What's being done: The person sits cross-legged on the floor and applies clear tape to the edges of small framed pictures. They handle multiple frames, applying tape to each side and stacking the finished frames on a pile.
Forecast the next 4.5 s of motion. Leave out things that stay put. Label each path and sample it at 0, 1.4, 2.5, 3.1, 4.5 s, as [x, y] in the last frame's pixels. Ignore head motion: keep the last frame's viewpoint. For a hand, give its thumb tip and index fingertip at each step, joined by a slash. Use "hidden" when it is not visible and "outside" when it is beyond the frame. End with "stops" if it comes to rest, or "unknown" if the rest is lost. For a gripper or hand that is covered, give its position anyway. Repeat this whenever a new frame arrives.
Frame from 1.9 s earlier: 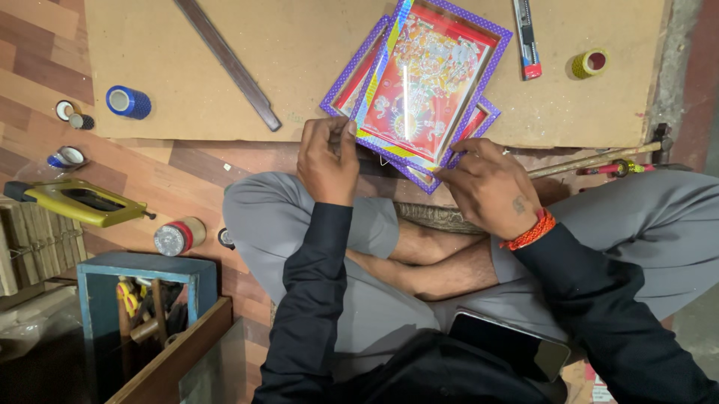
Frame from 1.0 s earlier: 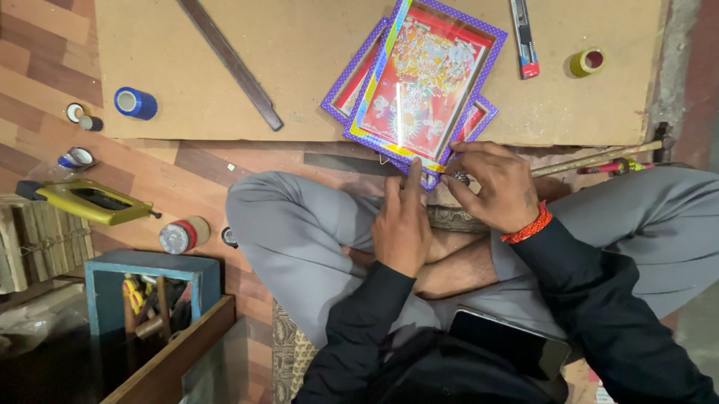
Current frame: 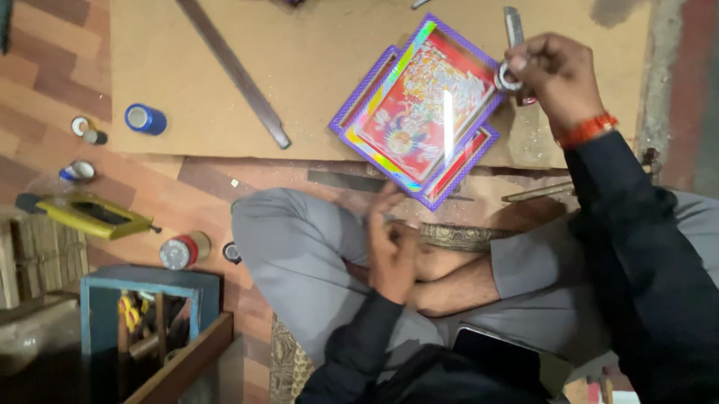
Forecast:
purple-framed picture of a haloed goddess: [425, 103] outside [413, 8] outside [436, 1]
small roll of shiny gold tape: [508, 77] hidden hidden [447, 64] [449, 54]
left hand: [412, 222]/[398, 196] [359, 8]/[353, 12] [342, 10]/outside [430, 57]/[418, 21] [421, 50]/[423, 47]
right hand: [513, 61]/[511, 54] [460, 80]/[451, 65] [422, 79]/[417, 67] [442, 69]/[446, 62] [450, 58]/[456, 48]

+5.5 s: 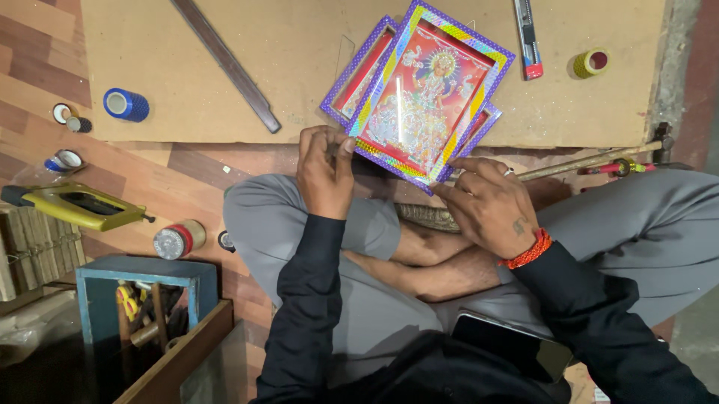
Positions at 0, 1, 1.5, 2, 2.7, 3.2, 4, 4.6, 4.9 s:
purple-framed picture of a haloed goddess: [429, 97] [384, 63] outside [302, 4] outside outside outside outside hidden
small roll of shiny gold tape: [456, 175] hidden hidden [316, 98] [454, 58] [485, 59] [531, 6] [521, 64] [487, 114]
left hand: [350, 145]/[335, 149] [316, 95]/[297, 93] [279, 24]/[256, 7] [311, 83]/[250, 26] [417, 80]/[411, 30] [440, 94]/[441, 48] [396, 17]/[373, 22] outside [482, 130]/[477, 115]
right hand: [447, 212]/[432, 194] [407, 163]/[397, 147] [373, 88]/[368, 76] [320, 104]/[319, 91] [446, 56]/[447, 43] [484, 52]/[490, 42] outside [525, 69]/[533, 49] [507, 119]/[517, 109]

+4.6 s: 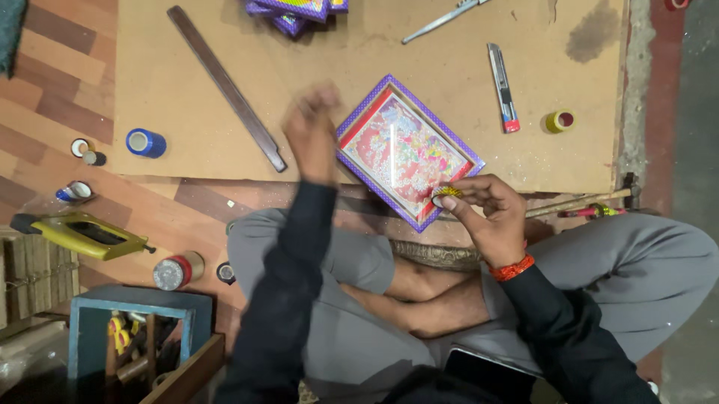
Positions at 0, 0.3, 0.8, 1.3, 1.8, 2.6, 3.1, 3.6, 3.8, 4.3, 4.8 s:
purple-framed red deity picture: [406, 151] [406, 151] [406, 151] [406, 151] [406, 151] [406, 151] [406, 151] [374, 143] [357, 167] stops
small roll of shiny gold tape: [445, 196] [417, 235] hidden hidden hidden [416, 254] [447, 207] [390, 238] [380, 236] hidden hidden
left hand: [324, 93]/[328, 87] [417, 243]/[415, 227] [349, 166]/[347, 165] [341, 176]/[337, 176] [329, 174]/[303, 155] [389, 263]/[392, 227] [378, 259]/[369, 238] [324, 187]/[319, 175] [368, 237]/[373, 225] [286, 184]/[281, 181] [287, 200]/[282, 199]
right hand: [448, 201]/[454, 186] [428, 246]/[433, 242] [445, 261]/[440, 250] [436, 270]/[427, 256] [417, 276]/[414, 264] [413, 256]/[417, 248] [450, 199]/[457, 192] [393, 239]/[397, 225] [385, 244]/[390, 234] [357, 255]/[350, 244] [356, 270]/[343, 255]

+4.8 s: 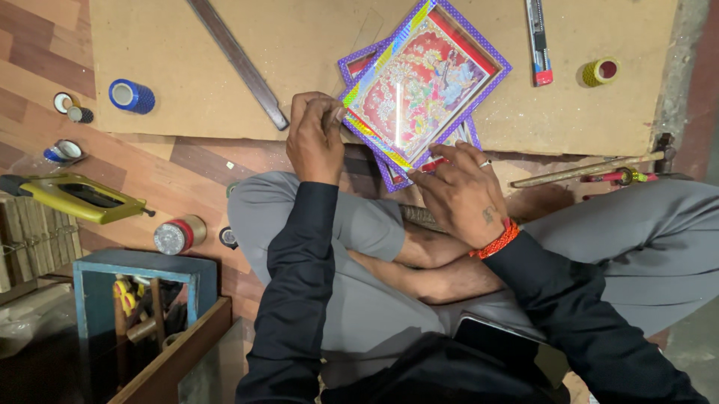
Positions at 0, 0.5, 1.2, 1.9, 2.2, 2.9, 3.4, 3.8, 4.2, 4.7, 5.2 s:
purple-framed red deity picture: [422, 86] [422, 86] [422, 86] [422, 86] [422, 40] [413, 95] [413, 95] [413, 95] [413, 95] [416, 109] [406, 90]
small roll of shiny gold tape: hidden hidden [433, 162] [449, 125] [499, 20] [446, 174] hidden hidden hidden hidden [423, 190]
left hand: [342, 108]/[335, 107] [346, 112]/[311, 78] [412, 148]/[399, 108] [401, 163]/[400, 126] [407, 140]/[390, 115] [424, 184]/[428, 174] [338, 64]/[332, 65] [341, 74]/[337, 72] [345, 77]/[338, 73] [347, 77]/[313, 44] [417, 170]/[393, 119]
right hand: [424, 190]/[410, 171] [424, 197]/[411, 180] [432, 159]/[439, 150] [453, 115]/[458, 111] [508, 10]/[515, 4] [454, 182]/[464, 171] [422, 200]/[422, 186] [421, 205]/[408, 182] [420, 209]/[405, 188] [421, 214]/[411, 193] [428, 194]/[428, 183]

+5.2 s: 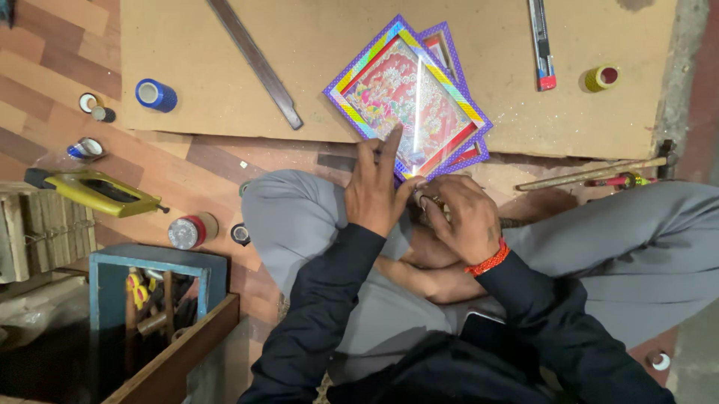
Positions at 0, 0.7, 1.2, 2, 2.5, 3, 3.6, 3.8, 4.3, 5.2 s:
purple-framed red deity picture: [408, 101] [408, 85] [407, 77] [428, 73] [428, 73] [428, 73] [441, 95] stops
small roll of shiny gold tape: [425, 199] [437, 185] [484, 109] [442, 167] [444, 177] hidden hidden hidden [448, 197] [455, 190]
left hand: [419, 179]/[395, 128] [406, 189]/[411, 154] [404, 171]/[397, 151] [438, 172]/[441, 157] [394, 147]/[389, 147] [358, 131]/[353, 130] [364, 134]/[358, 133] [386, 141]/[345, 105] [419, 161]/[369, 116] [425, 205]/[429, 167]
right hand: [429, 203]/[429, 192] [437, 177]/[441, 169] [490, 97]/[492, 93] [452, 168]/[454, 156] [440, 182]/[439, 171] [452, 182]/[437, 168] [450, 194]/[438, 180] [445, 196]/[437, 182] [449, 193]/[445, 185] [451, 193]/[451, 182]

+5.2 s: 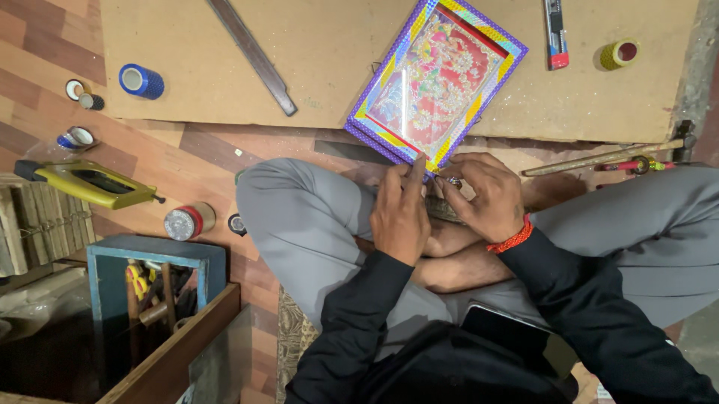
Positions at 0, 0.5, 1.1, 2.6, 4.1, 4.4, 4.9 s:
purple-framed red deity picture: [437, 83] [437, 83] [430, 82] outside hidden hidden hidden
small roll of shiny gold tape: [449, 181] [452, 176] [458, 164] [429, 202] hidden hidden hidden
left hand: [419, 196]/[422, 157] [416, 202]/[417, 165] [424, 172]/[401, 121] [307, 54]/[308, 49] [326, 114]/[321, 115] [327, 119]/[320, 119] [336, 121]/[307, 102]
right hand: [445, 184]/[446, 172] [452, 170]/[457, 161] [465, 156]/[468, 146] [431, 195]/[430, 184] [436, 209]/[426, 194] [437, 214]/[422, 196] [431, 213]/[420, 198]

